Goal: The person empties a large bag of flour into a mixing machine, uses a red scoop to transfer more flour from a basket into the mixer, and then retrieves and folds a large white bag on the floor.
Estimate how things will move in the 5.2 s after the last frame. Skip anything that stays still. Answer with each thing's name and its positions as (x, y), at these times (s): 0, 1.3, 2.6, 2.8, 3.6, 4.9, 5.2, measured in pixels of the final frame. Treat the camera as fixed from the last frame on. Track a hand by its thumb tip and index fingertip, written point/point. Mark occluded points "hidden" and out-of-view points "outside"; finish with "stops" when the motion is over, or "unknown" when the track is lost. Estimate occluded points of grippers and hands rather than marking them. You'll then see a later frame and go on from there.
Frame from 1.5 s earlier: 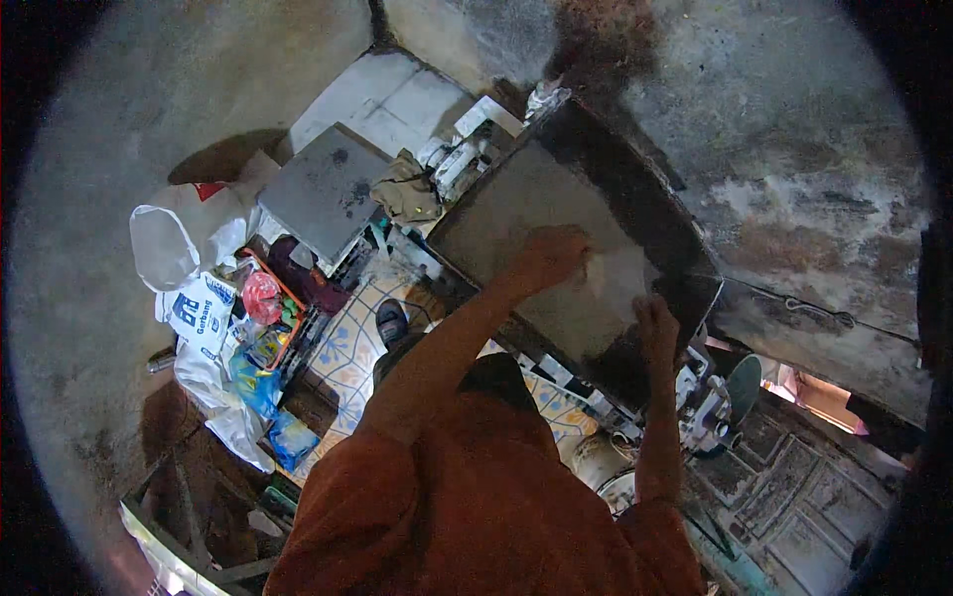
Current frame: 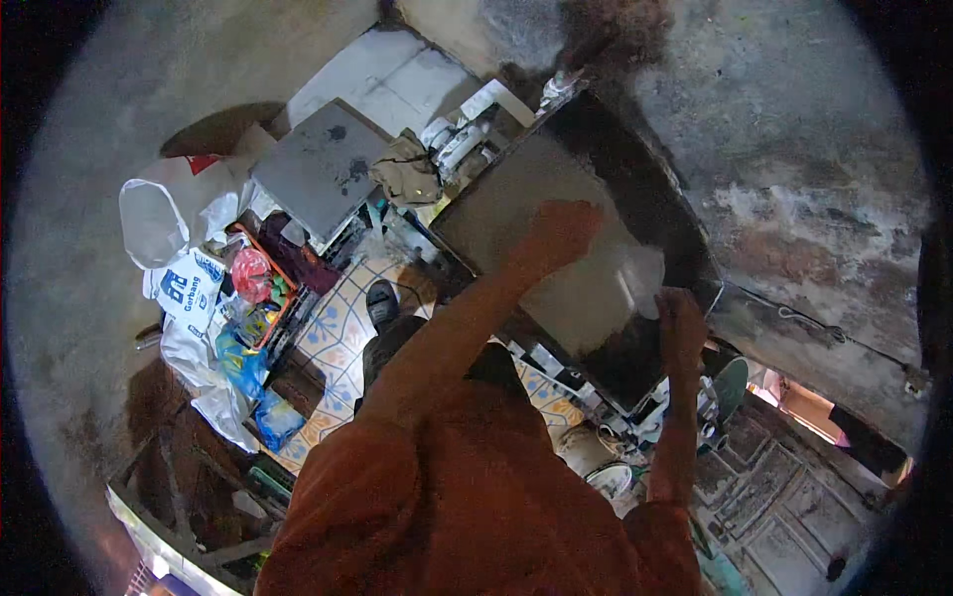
clear plastic bag: (631, 276) (620, 258) (629, 254) (625, 262) (630, 268) (637, 289) (638, 277)
left hand: (588, 228)/(590, 219) (587, 224)/(579, 224) (591, 241)/(583, 236) (587, 239)/(588, 226) (528, 234)/(530, 217) (531, 224)/(521, 221) (537, 229)/(525, 216)
right hand: (660, 308)/(662, 293) (635, 289)/(632, 291) (630, 291)/(635, 287) (639, 292)/(645, 292) (658, 326)/(660, 311) (653, 322)/(654, 310) (649, 298)/(655, 295)

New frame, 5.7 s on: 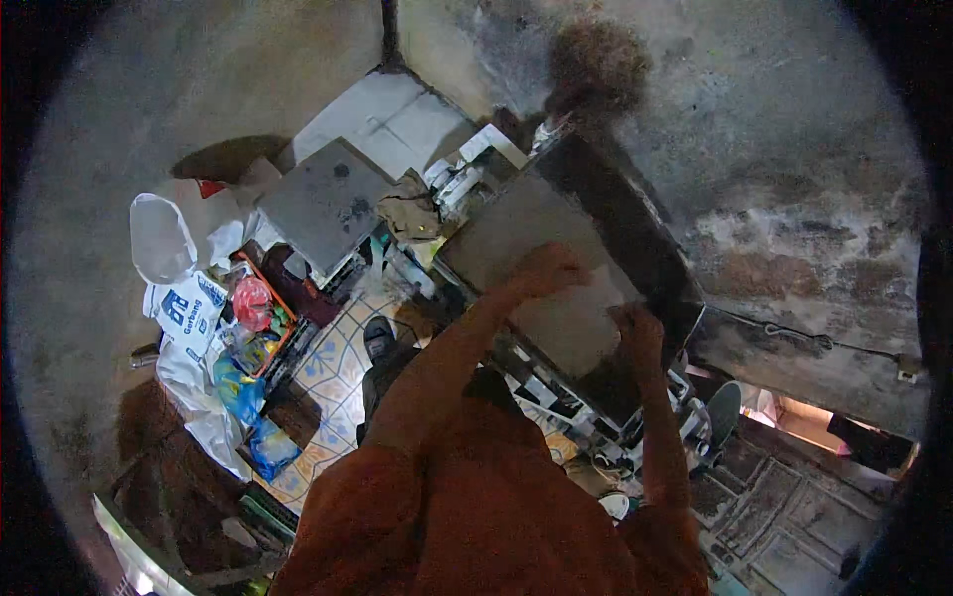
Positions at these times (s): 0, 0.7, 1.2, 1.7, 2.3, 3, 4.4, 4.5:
clear plastic bag: (608, 294) (629, 309) (627, 283) (610, 293) (632, 310) (626, 312) (291, 419) (302, 414)
left hand: (586, 284)/(571, 277) (533, 269)/(533, 257) (562, 281)/(553, 267) (583, 278)/(572, 269) (412, 273)/(410, 264) (361, 466)/(364, 462) (295, 451)/(289, 450) (297, 451)/(288, 450)
right hand: (613, 311)/(619, 313) (640, 341)/(642, 332) (634, 315)/(640, 313) (623, 318)/(625, 321) (633, 346)/(633, 337) (632, 275)/(633, 272) (292, 420)/(289, 419) (292, 415)/(293, 414)

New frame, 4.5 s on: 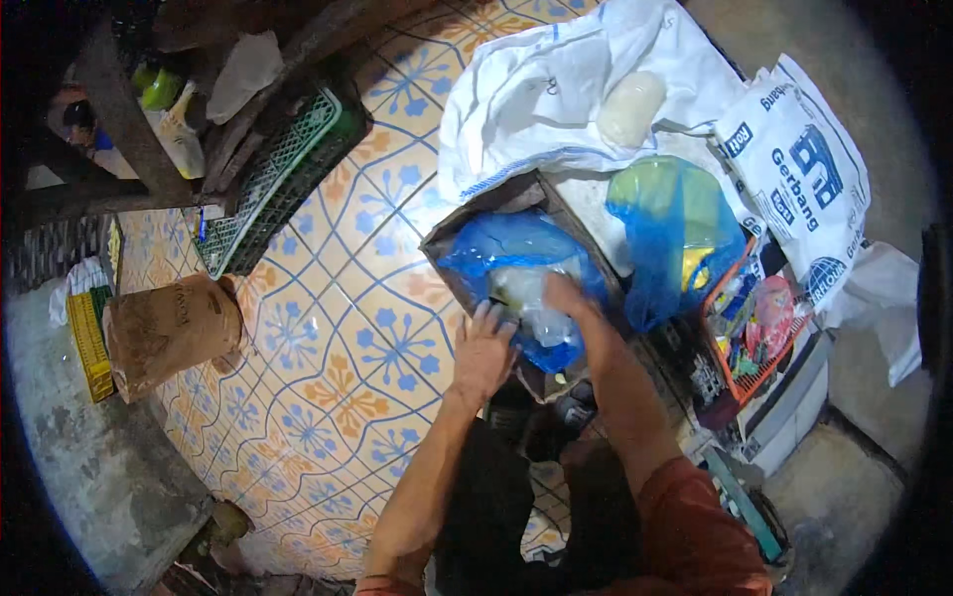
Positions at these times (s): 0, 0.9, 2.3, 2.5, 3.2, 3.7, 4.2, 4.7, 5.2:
clear plastic bag: (539, 302) (578, 341) (578, 341) (578, 341) (578, 341) (578, 341) hidden hidden hidden
large white woven sack with blue stripe: (551, 97) (551, 97) (551, 123) (557, 98) (527, 63) (591, 76) (639, 59) outside hidden
small plastic packet of white powder: (631, 109) (631, 109) (629, 146) (640, 277) (599, 396) (654, 403) hidden hidden hidden
left hand: (514, 350)/(511, 319) (541, 391)/(541, 395) (466, 76)/(464, 68) (433, 40)/(436, 28) (390, 14)/(393, 12) outside unknown
right hand: (548, 291)/(544, 285) (608, 415)/(610, 408) (621, 157)/(625, 180) (613, 315)/(638, 317) (575, 408)/(599, 420) (595, 366)/(613, 362) (798, 175)/(802, 187) unknown

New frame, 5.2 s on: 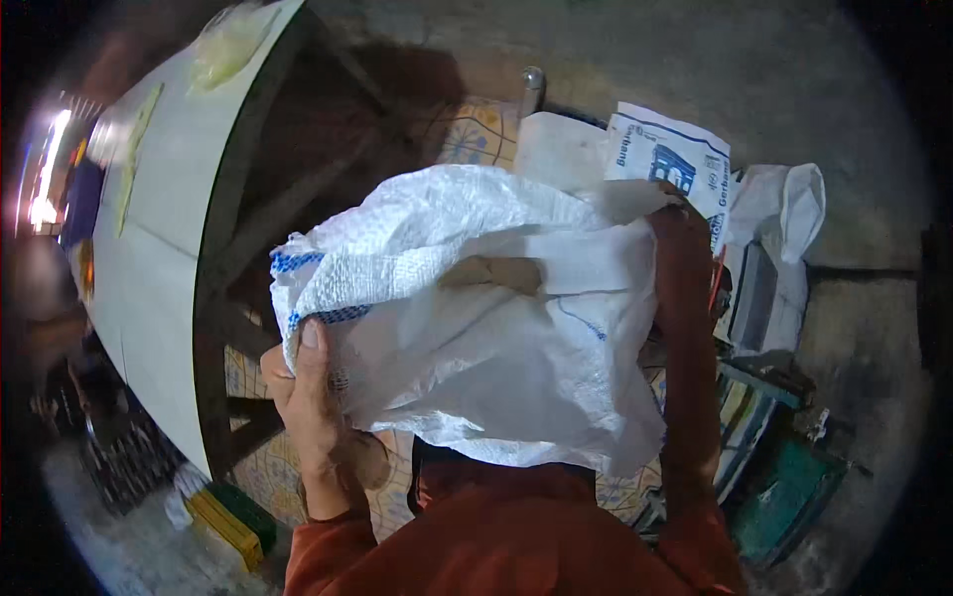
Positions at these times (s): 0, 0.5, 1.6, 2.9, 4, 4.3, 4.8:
large white woven sack with blue stripe: (476, 320) (455, 411) (460, 404) (469, 408) (480, 407) (470, 424) (450, 432)
plastic packet of white powder: (491, 274) (429, 397) hidden hidden (448, 425) hidden hidden
left hand: (297, 313)/(317, 352) (366, 427)/(382, 428) (427, 452)/(431, 442) (488, 398)/(484, 386) (441, 390)/(438, 381) (445, 413)/(445, 410) (424, 428)/(424, 424)
right hand: (640, 219)/(634, 196) (515, 316)/(513, 312) (469, 374)/(472, 364) (494, 417)/(496, 399) (621, 412)/(626, 406) (500, 451)/(501, 450) (486, 377)/(485, 371)

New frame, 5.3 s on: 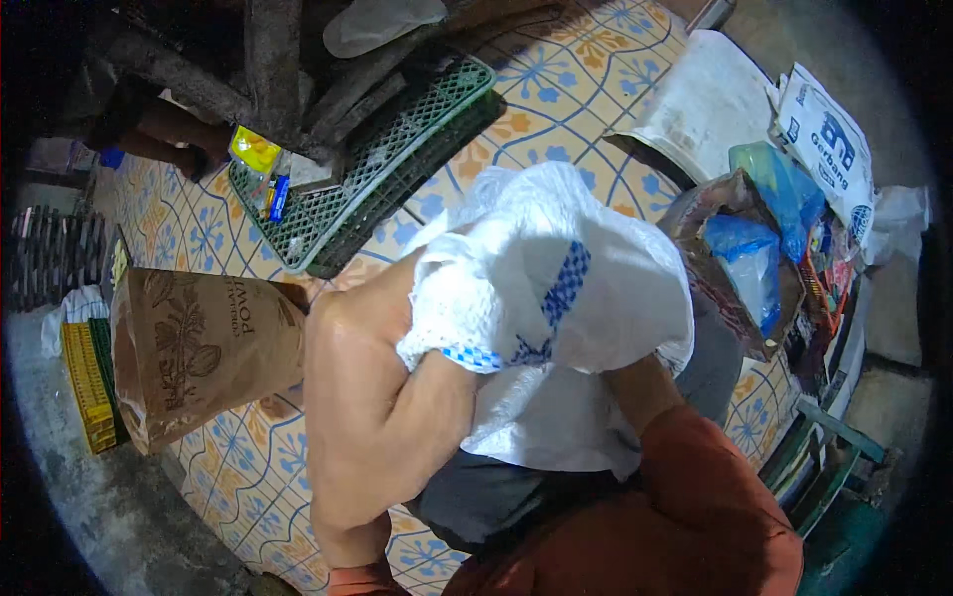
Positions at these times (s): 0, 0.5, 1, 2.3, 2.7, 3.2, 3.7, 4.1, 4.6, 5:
large white woven sack with blue stripe: (543, 305) (588, 303) (599, 277) hidden hidden outside outside outside (450, 496) (461, 455)
plastic packet of white powder: hidden hidden (739, 381) (713, 399) stops
left hand: (465, 315)/(473, 295) (500, 282)/(510, 259) (516, 198)/(496, 201) unknown
right hand: (547, 276)/(552, 258) (569, 311)/(564, 270) (767, 452)/(816, 360) unknown

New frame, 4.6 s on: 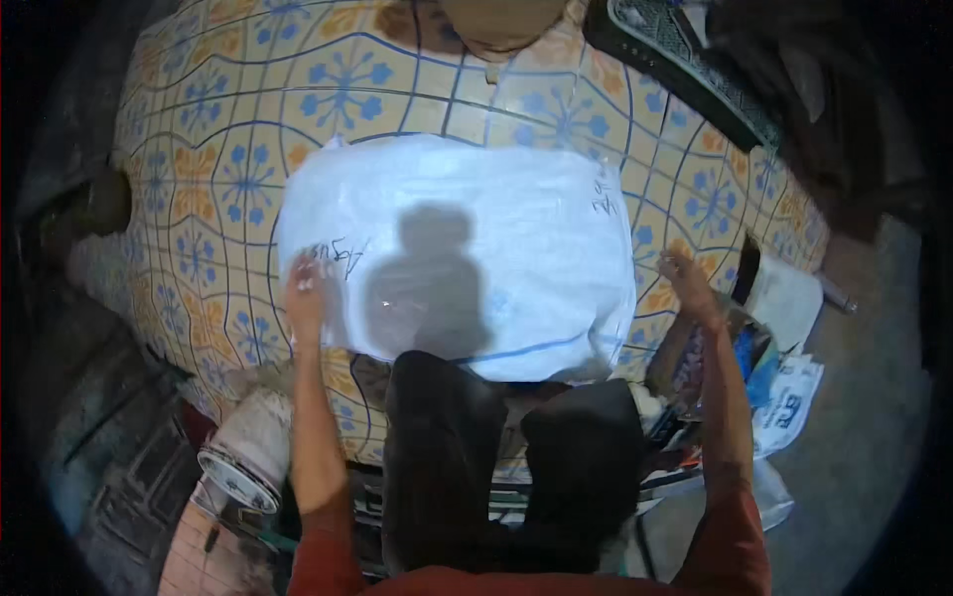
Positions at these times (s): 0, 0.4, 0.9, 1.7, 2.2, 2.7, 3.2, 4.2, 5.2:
large white woven sack with blue stripe: (462, 256) (460, 234) (468, 214) (487, 197) (495, 188) (515, 190) (540, 198) (582, 178) (538, 205)
left hand: (315, 271)/(309, 256) (292, 326)/(286, 330) (207, 248)/(211, 235) (322, 217)/(291, 197) (388, 160)/(366, 133) (495, 105)/(492, 70) (518, 88)/(508, 88) (410, 218)/(410, 223) (513, 203)/(521, 190)
right hand: (661, 264)/(663, 258) (595, 285)/(614, 270) (759, 203)/(763, 181) (683, 254)/(698, 244) (616, 210)/(637, 191) (576, 312)/(564, 310) (608, 268)/(614, 262) (649, 301)/(661, 293) (562, 270)/(562, 243)

